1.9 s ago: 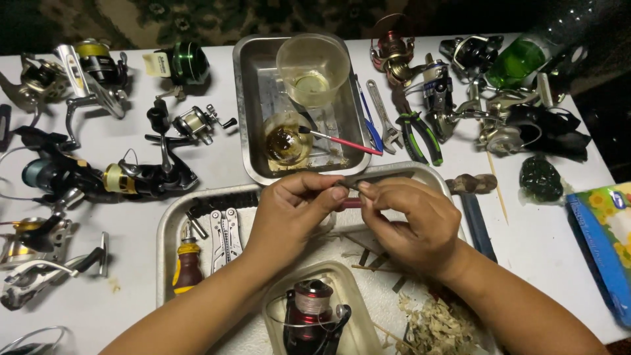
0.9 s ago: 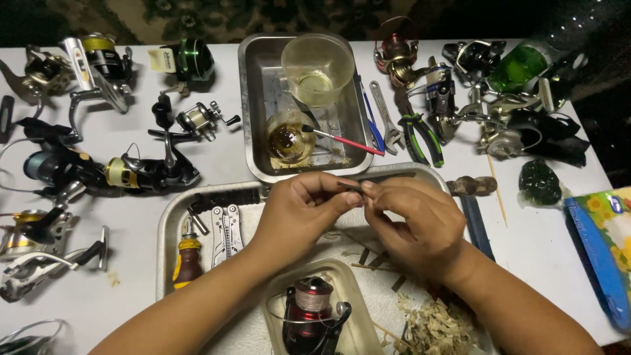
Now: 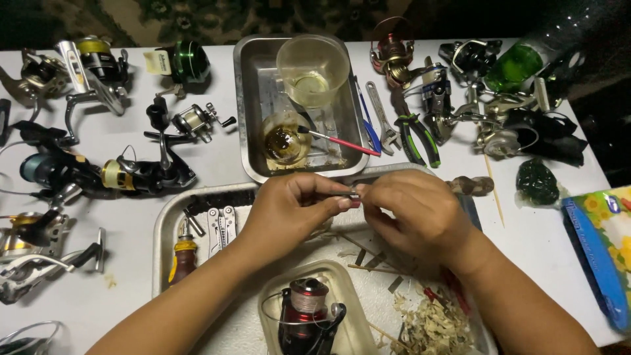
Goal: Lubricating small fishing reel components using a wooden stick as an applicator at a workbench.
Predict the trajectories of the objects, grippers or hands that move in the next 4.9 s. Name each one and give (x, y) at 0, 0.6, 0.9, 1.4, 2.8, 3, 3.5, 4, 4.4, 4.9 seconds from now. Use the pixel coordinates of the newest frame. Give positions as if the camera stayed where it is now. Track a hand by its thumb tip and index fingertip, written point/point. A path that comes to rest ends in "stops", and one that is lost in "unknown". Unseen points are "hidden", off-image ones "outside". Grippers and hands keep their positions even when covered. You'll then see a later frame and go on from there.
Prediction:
small metal reel part: (352, 197) (348, 201) (348, 200) (336, 181) (339, 182) (339, 182) (340, 179) (342, 180) (345, 188) (348, 190)
small dark sandpaper strip: (345, 194) (340, 198) (343, 197) (365, 166) (348, 178) (346, 178) (347, 180) (347, 180) (346, 183) (349, 186)
left hand: (350, 203)/(350, 188) (349, 207)/(350, 191) (348, 204)/(348, 189) (338, 196)/(334, 174) (340, 192)/(336, 179) (340, 192)/(337, 179) (340, 188)/(338, 176) (344, 191)/(340, 182) (347, 196)/(344, 188) (353, 194)/(350, 185)
right hand: (352, 194)/(358, 200) (354, 204)/(354, 202) (359, 198)/(358, 202) (383, 173)/(376, 173) (367, 182)/(359, 177) (364, 183)/(356, 178) (362, 187)/(354, 186) (361, 190)/(357, 193) (361, 191)/(355, 192) (366, 190)/(357, 191)

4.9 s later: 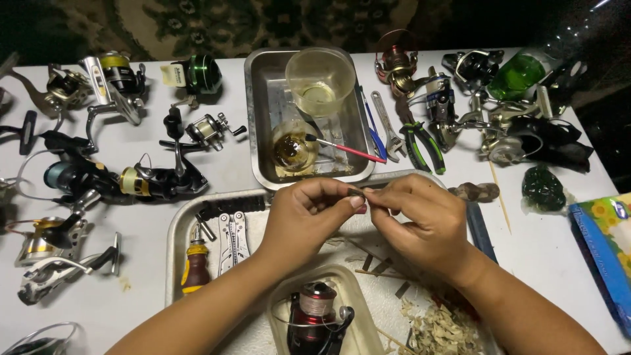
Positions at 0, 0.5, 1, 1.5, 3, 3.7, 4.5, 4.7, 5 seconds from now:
small metal reel part: (357, 195) (358, 194) (351, 189) (344, 181) (356, 206) (354, 211) (355, 210) (358, 207) (358, 205)
small dark sandpaper strip: (358, 191) (360, 191) (360, 187) (364, 180) (356, 203) (346, 209) (347, 207) (359, 201) (357, 200)
left hand: (362, 199)/(358, 191) (357, 198)/(355, 189) (353, 196)/(348, 184) (348, 196)/(343, 178) (357, 213)/(356, 200) (357, 218)/(358, 211) (358, 216)/(354, 209) (361, 213)/(354, 209) (361, 209)/(355, 206)
right hand: (374, 196)/(366, 196) (374, 195)/(370, 200) (376, 192)/(370, 196) (382, 186)/(376, 186) (373, 202)/(370, 206) (373, 213)/(364, 203) (372, 209)/(364, 203) (384, 199)/(374, 200) (375, 205)/(371, 200)

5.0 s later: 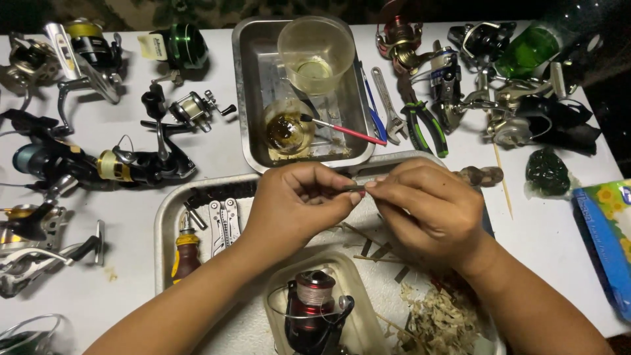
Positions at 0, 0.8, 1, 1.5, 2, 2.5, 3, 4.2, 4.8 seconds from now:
small metal reel part: (357, 191) (347, 190) (351, 192) (350, 194) (350, 197) (347, 184) (343, 180) (343, 182) (345, 185)
small dark sandpaper strip: (356, 187) (355, 189) (352, 189) (345, 192) (341, 198) (355, 177) (362, 171) (355, 175) (357, 180)
left hand: (359, 196)/(353, 193) (351, 205)/(344, 191) (352, 203)/(346, 190) (352, 205)/(347, 190) (355, 208)/(354, 193) (352, 196)/(351, 184) (349, 196)/(345, 176) (345, 195)/(340, 182) (349, 196)/(342, 186)
right hand: (375, 192)/(371, 187) (366, 191)/(370, 195) (362, 193)/(364, 197) (363, 192)/(359, 195) (362, 193)/(360, 200) (373, 177)/(370, 184) (379, 168)/(374, 168) (372, 175)/(366, 176) (375, 177)/(371, 182)

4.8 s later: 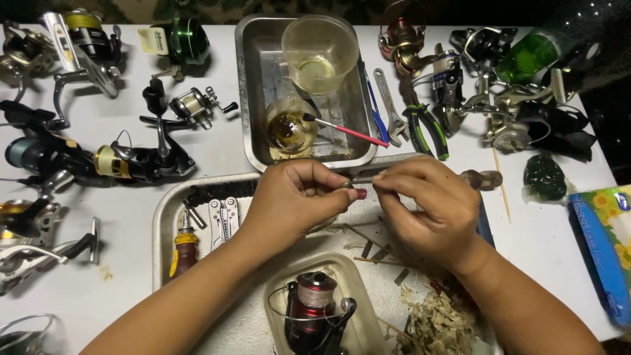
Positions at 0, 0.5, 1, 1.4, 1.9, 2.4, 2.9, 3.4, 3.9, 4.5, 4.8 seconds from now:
small metal reel part: (349, 186) (353, 198) (351, 195) (352, 197) (353, 201) (351, 199) (351, 194) (349, 191) (349, 190) stops
small dark sandpaper strip: (362, 181) (358, 192) (360, 191) (357, 194) (346, 202) (343, 201) (350, 192) (358, 184) (354, 186) (352, 186) (373, 161)
left hand: (353, 197)/(346, 187) (355, 209)/(350, 195) (350, 204)/(347, 192) (352, 209)/(350, 197) (353, 211)/(350, 200) (356, 211)/(351, 197) (350, 204)/(349, 191) (350, 202)/(347, 189) (348, 200)/(345, 187) (353, 200)/(347, 189) (354, 196)/(348, 180)
right hand: (380, 178)/(376, 183) (375, 183)/(370, 191) (377, 185)/(377, 191) (376, 185)/(373, 194) (366, 194)/(364, 202) (362, 192)/(358, 201) (365, 185)/(361, 195) (374, 184)/(371, 190) (368, 186)/(366, 185) (366, 185)/(364, 186) (386, 167)/(382, 163)

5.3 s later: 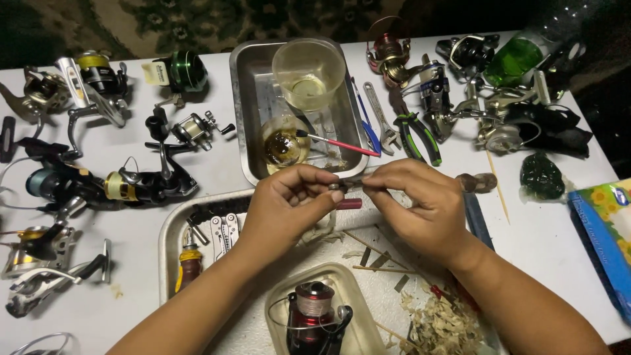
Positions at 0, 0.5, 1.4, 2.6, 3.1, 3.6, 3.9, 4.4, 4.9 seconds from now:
small metal reel part: (335, 186) (337, 186) (337, 190) (339, 203) (342, 205) (344, 201) (341, 198) (340, 200) (342, 209)
small dark sandpaper strip: (352, 180) (348, 183) (344, 185) (331, 203) (332, 204) (342, 197) (344, 194) (341, 197) (338, 207)
left hand: (340, 200)/(333, 179) (340, 197)/(340, 180) (337, 198)/(336, 187) (339, 212)/(339, 199) (342, 212)/(340, 201) (341, 210)/(339, 197) (339, 207)/(336, 196) (340, 212)/(336, 200) (347, 216)/(340, 207)
right hand: (369, 186)/(364, 183) (356, 194)/(350, 189) (358, 190)/(353, 186) (350, 200)/(344, 203) (351, 201)/(344, 205) (360, 196)/(356, 201) (358, 198)/(355, 200) (355, 201)/(355, 202) (353, 201)/(347, 206)

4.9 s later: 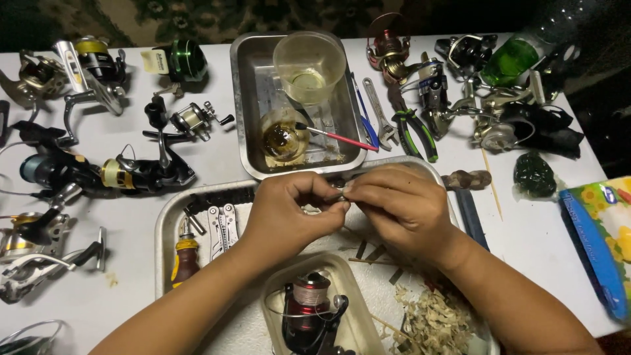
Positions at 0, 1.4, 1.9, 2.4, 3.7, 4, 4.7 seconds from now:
small metal reel part: (341, 199) (344, 204) (342, 202) (342, 185) (342, 190) (342, 190) (342, 198)
small dark sandpaper strip: (337, 197) (338, 201) (357, 176) (352, 173) (348, 184) (347, 186) (338, 198)
left hand: (346, 207)/(339, 198) (347, 209)/(341, 200) (344, 208)/(341, 201) (339, 191)/(341, 181) (341, 198)/(338, 190) (343, 198)/(340, 192) (346, 204)/(340, 197)
right hand: (352, 191)/(346, 196) (359, 187)/(351, 200) (368, 177)/(364, 182) (368, 174)/(357, 170) (360, 186)/(353, 182) (360, 184)/(352, 185) (356, 186)/(349, 196)

